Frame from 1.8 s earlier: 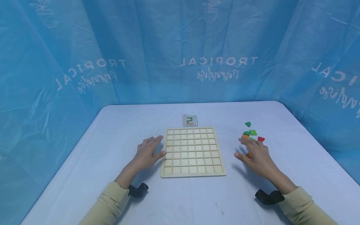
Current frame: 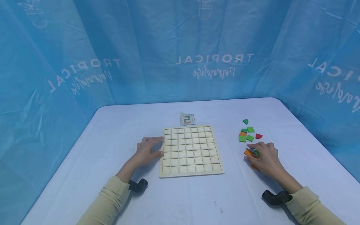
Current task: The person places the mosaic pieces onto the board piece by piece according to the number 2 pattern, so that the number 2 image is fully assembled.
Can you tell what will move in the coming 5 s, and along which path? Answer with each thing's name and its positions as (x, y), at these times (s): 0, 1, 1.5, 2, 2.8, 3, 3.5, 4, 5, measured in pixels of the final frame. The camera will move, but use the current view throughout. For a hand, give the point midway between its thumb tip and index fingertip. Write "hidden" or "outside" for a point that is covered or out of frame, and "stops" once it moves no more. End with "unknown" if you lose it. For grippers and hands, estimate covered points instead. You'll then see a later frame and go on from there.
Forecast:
orange square tile: (248, 153) (248, 153) (248, 153) (247, 152) (236, 144) (233, 143) (223, 139) (210, 135) (197, 130)
right hand: (242, 152) (243, 152) (243, 152) (243, 151) (232, 145) (229, 143) (217, 138) (205, 135) (191, 130)

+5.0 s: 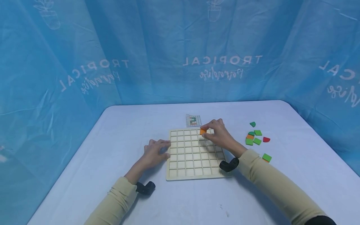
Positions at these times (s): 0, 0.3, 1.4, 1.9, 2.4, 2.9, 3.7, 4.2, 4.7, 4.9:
orange square tile: (203, 132) (198, 132) (188, 135) (187, 137) stops
right hand: (197, 131) (192, 132) (182, 134) (181, 137) (181, 137) (182, 136) (198, 138) (216, 140) (234, 138) (241, 138)

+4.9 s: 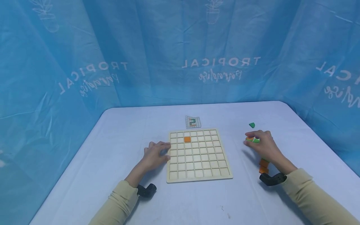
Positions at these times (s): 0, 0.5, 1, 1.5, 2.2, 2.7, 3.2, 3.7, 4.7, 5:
light green square tile: (257, 141) (257, 141) (257, 141) (256, 142) (256, 141) (248, 138) (236, 137) (223, 136) (205, 134) (201, 134)
right hand: (240, 139) (248, 139) (251, 140) (253, 141) (252, 140) (243, 138) (231, 137) (219, 136) (201, 135) (196, 134)

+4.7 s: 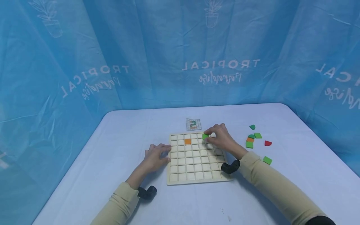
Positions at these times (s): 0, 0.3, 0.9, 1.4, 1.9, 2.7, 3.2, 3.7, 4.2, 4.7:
light green square tile: (205, 136) (201, 136) (196, 138) (194, 139) stops
right hand: (201, 137) (196, 136) (191, 138) (189, 139) (190, 140) (190, 139) (194, 137) (206, 133) (225, 125) (239, 122)

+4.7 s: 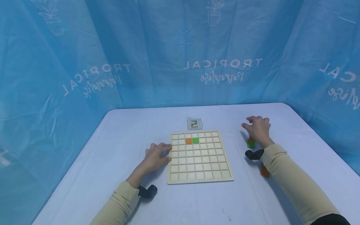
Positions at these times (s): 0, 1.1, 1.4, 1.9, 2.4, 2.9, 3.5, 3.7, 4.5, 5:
dark green quarter-circle tile: (254, 127) (254, 127) (255, 126) (256, 126) (256, 126) (251, 124) (238, 121) (234, 121) (217, 126) (207, 133)
right hand: (241, 122) (251, 125) (250, 126) (251, 127) (251, 126) (246, 125) (234, 122) (229, 121) (211, 126) (201, 134)

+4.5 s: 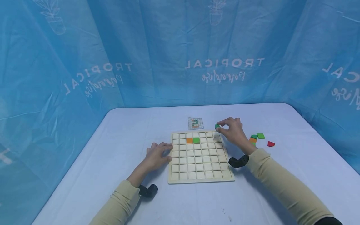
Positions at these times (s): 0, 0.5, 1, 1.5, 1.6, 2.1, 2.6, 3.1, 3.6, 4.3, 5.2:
dark green quarter-circle tile: (218, 126) (208, 133) (204, 136) (203, 139) stops
right hand: (213, 126) (202, 133) (199, 136) (198, 139) (198, 139) (197, 139) (197, 139) (201, 135) (210, 134) (231, 137) (244, 143)

